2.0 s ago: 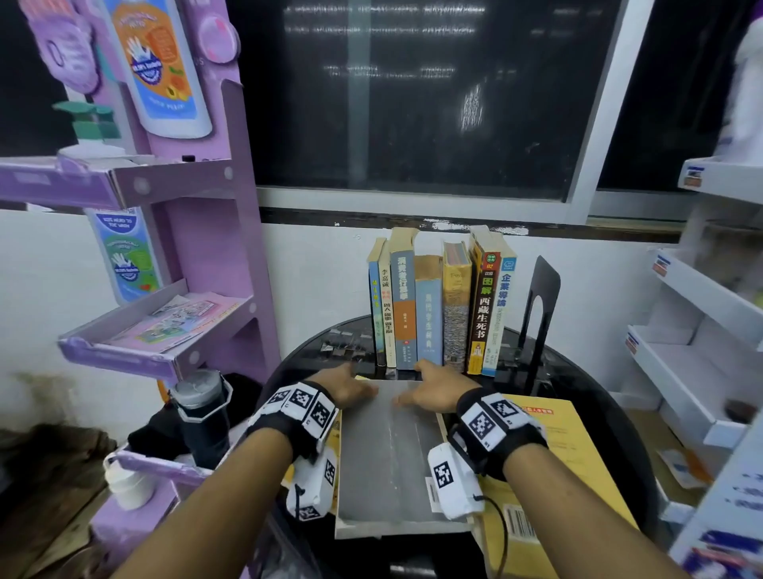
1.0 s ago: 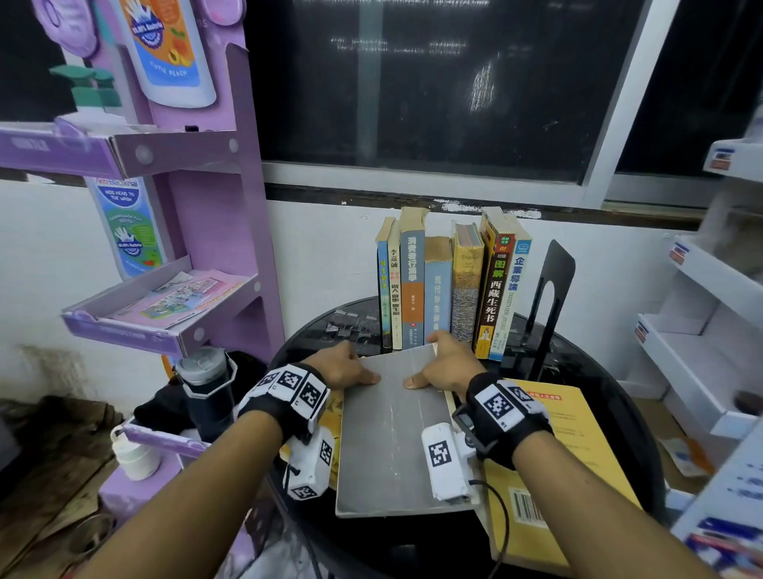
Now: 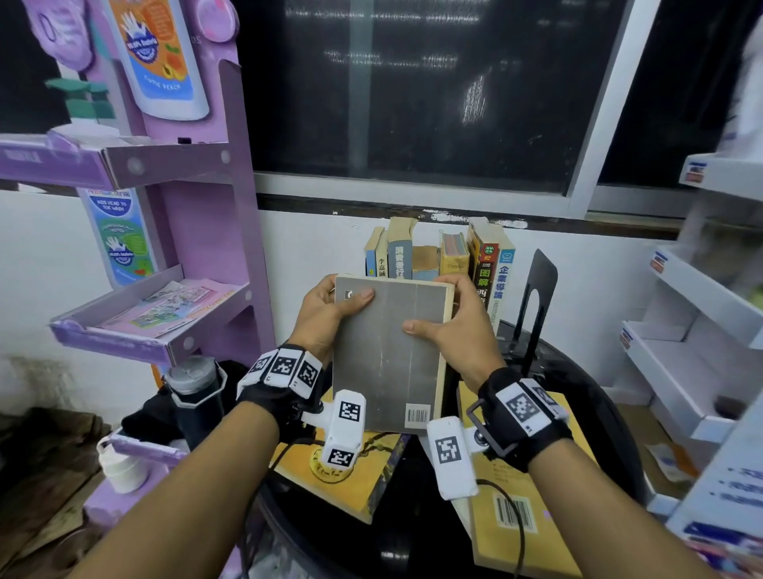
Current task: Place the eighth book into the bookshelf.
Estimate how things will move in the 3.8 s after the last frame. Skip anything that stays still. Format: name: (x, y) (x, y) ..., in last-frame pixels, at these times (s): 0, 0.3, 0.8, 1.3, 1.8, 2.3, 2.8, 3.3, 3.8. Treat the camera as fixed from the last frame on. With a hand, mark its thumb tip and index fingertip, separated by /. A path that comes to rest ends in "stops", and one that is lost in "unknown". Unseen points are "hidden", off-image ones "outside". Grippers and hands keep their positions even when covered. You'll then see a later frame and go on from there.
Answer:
gray paperback book: (389, 355) (399, 354) (451, 342) (542, 339) (559, 316) (528, 299) (514, 303) (510, 309) (506, 309)
left hand: (374, 296)/(362, 283) (385, 298)/(380, 278) (447, 250)/(450, 245) (498, 227)/(493, 213) (513, 245)/(506, 233) (504, 252)/(503, 238) stops
right hand: (402, 326)/(430, 286) (416, 322)/(412, 298) (473, 293)/(467, 271) (559, 288)/(555, 272) (578, 269)/(575, 263) (536, 258)/(539, 252) (509, 264)/(513, 253) (504, 300)/(506, 250) (499, 305)/(502, 246)

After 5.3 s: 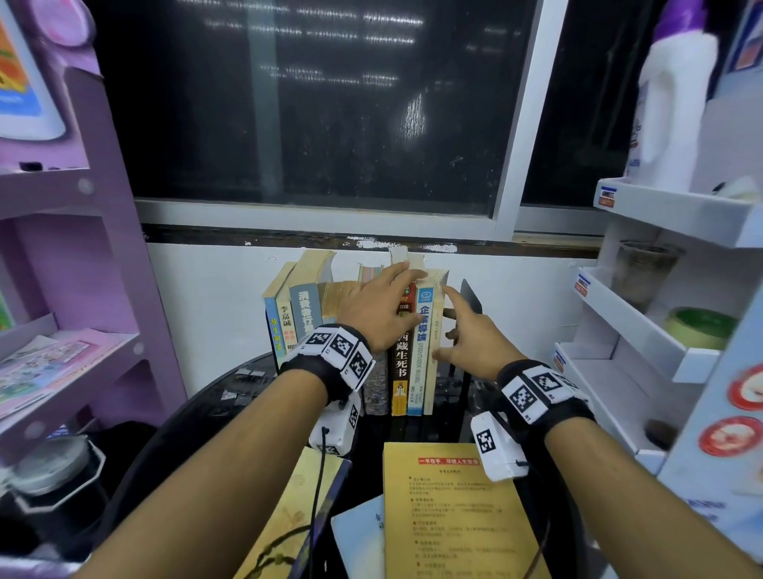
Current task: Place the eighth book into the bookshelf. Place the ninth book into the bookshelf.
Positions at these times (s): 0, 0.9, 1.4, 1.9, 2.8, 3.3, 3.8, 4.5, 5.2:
large yellow book with red heading: (458, 516) (458, 516) (462, 529) (462, 534) (463, 474) (451, 418) (454, 421) (485, 424) (497, 392)
left hand: (424, 312)/(422, 270) (430, 446)/(416, 407) (427, 505)/(409, 439) (425, 508)/(415, 440) (437, 440)/(437, 376) (429, 373)/(424, 327) (427, 339)/(417, 326) (467, 322)/(465, 312) (450, 294)/(443, 269)
right hand: (432, 352)/(440, 283) (463, 465)/(474, 421) (469, 505)/(475, 443) (471, 511)/(478, 455) (489, 451)/(489, 395) (478, 384)/(492, 326) (488, 381)/(515, 335) (531, 382)/(516, 328) (523, 335)/(527, 292)

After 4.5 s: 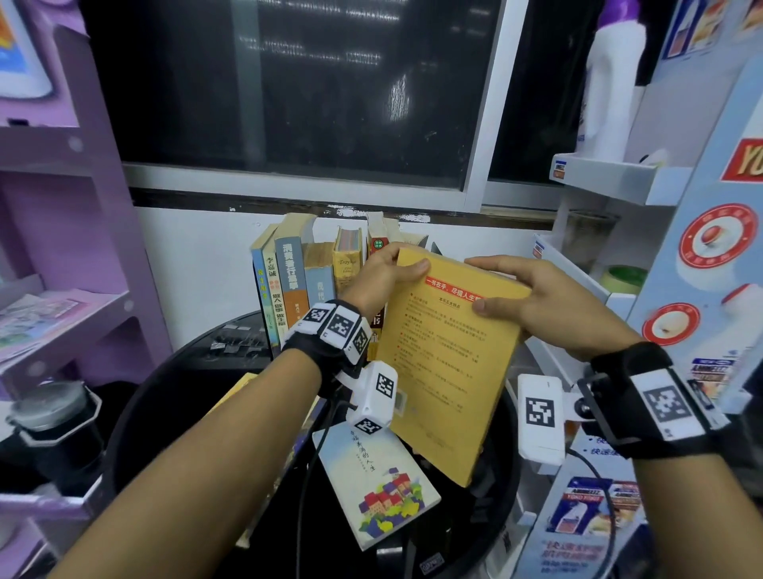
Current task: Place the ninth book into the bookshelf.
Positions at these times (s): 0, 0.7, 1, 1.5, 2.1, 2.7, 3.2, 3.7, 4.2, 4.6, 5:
large yellow book with red heading: (446, 361) (457, 329) (454, 315) (442, 296) (419, 284) (415, 281) (410, 282) (408, 283) (409, 282) (412, 289) (412, 289)
left hand: (427, 263)/(427, 256) (416, 246)/(411, 225) (432, 255)/(423, 233) (414, 261)/(414, 250) (407, 270)/(412, 249) (407, 266)/(406, 246) (405, 268)/(404, 247) (404, 267)/(403, 247) (404, 268)/(405, 248) (402, 272)/(406, 237) (390, 301)/(396, 268)
right hand: (472, 302)/(463, 261) (473, 273)/(478, 241) (464, 265)/(469, 234) (452, 250)/(460, 224) (424, 245)/(435, 222) (412, 243)/(421, 221) (406, 287)/(412, 223) (405, 284)/(407, 225) (406, 285)/(414, 226) (408, 286)/(417, 229) (406, 311)/(413, 259)

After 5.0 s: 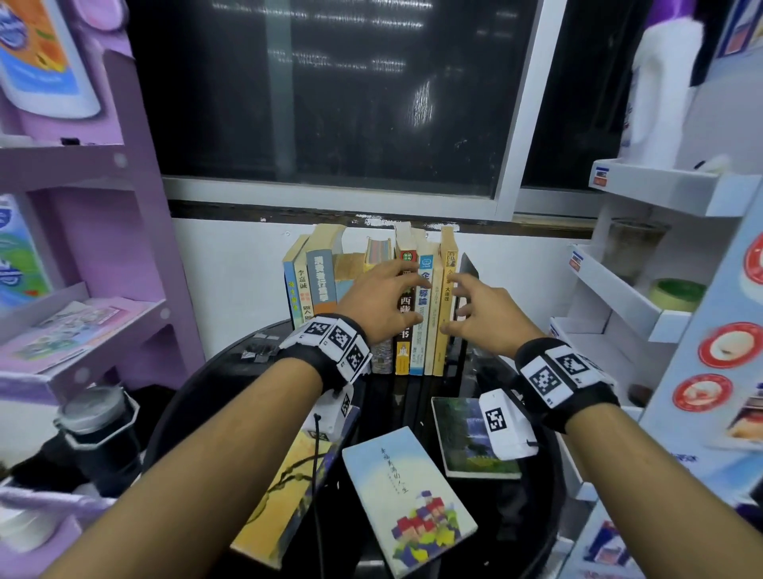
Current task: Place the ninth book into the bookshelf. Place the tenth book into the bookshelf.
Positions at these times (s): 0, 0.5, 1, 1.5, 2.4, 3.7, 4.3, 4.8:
small light-blue book with colorful houses: (407, 498) (407, 498) (409, 487) (407, 490) (409, 399) (466, 353) (456, 341) (452, 337)
left hand: (423, 317)/(429, 282) (396, 420)/(397, 391) (386, 507)/(385, 438) (377, 507)/(386, 432) (386, 373)/(380, 355) (449, 285)/(451, 240) (444, 275)/(443, 246) (445, 275)/(444, 245)
right hand: (439, 327)/(446, 272) (399, 446)/(403, 390) (404, 497)/(404, 424) (403, 508)/(403, 434) (420, 391)/(433, 346) (472, 336)/(472, 306) (452, 329)/(453, 294) (444, 339)/(447, 291)

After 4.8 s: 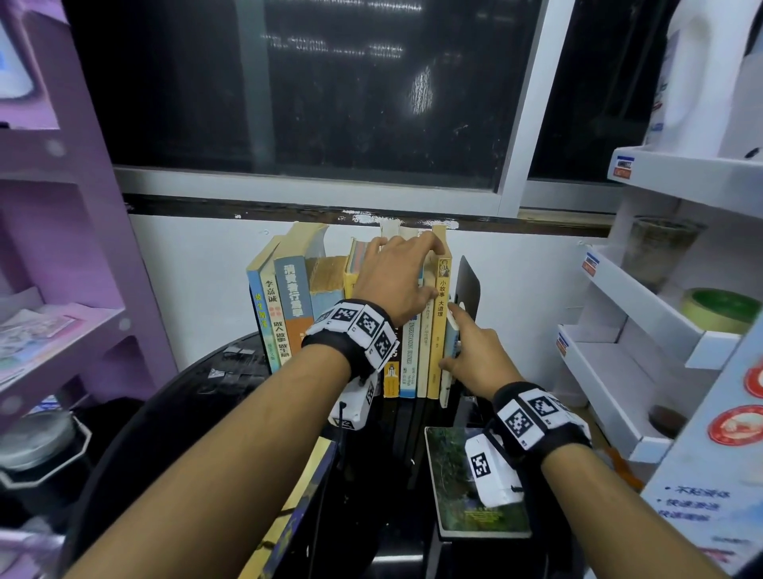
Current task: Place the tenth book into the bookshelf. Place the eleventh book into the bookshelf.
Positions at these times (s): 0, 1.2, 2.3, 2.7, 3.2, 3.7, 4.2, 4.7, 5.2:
small green book with waterfall cover: (471, 484) (471, 484) (471, 484) (471, 484) (480, 496) (481, 485) (465, 414) (470, 395) (499, 379)
left hand: (441, 286)/(440, 251) (440, 287)/(438, 252) (451, 383)/(448, 347) (464, 466)/(445, 416) (462, 513)/(450, 425) (463, 496)/(459, 410) (446, 390)/(435, 364) (445, 360)/(448, 346) (447, 279)/(444, 237)
right hand: (439, 360)/(443, 302) (438, 357)/(441, 297) (463, 429)/(471, 375) (470, 471)/(479, 409) (475, 499)/(481, 429) (481, 492)/(488, 422) (463, 409)/(495, 359) (481, 378)/(473, 328) (503, 357)/(500, 306)

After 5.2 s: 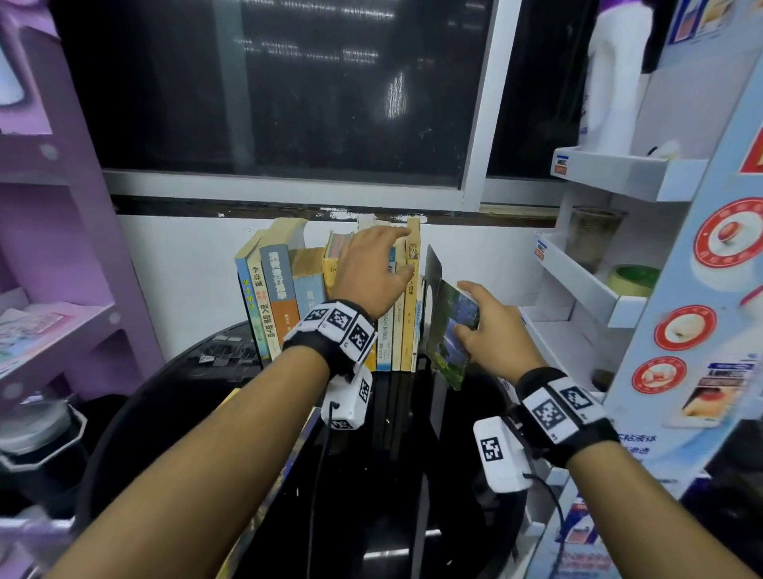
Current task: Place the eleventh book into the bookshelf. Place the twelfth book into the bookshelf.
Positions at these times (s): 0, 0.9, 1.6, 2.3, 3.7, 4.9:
small green book with waterfall cover: (451, 334) (423, 331) (419, 328) stops
orange-yellow book with gold medallion: (272, 484) (272, 484) (272, 484) (272, 484) (272, 484) (253, 475)
left hand: (410, 258)/(407, 223) (403, 275)/(401, 236) (395, 282)/(404, 232) (395, 281)/(403, 232) (310, 351)/(318, 304) (262, 423)/(253, 381)
right hand: (459, 322)/(455, 281) (416, 337)/(418, 288) (413, 329)/(414, 287) (415, 327)/(412, 291) (327, 364)/(336, 334) (263, 453)/(304, 395)

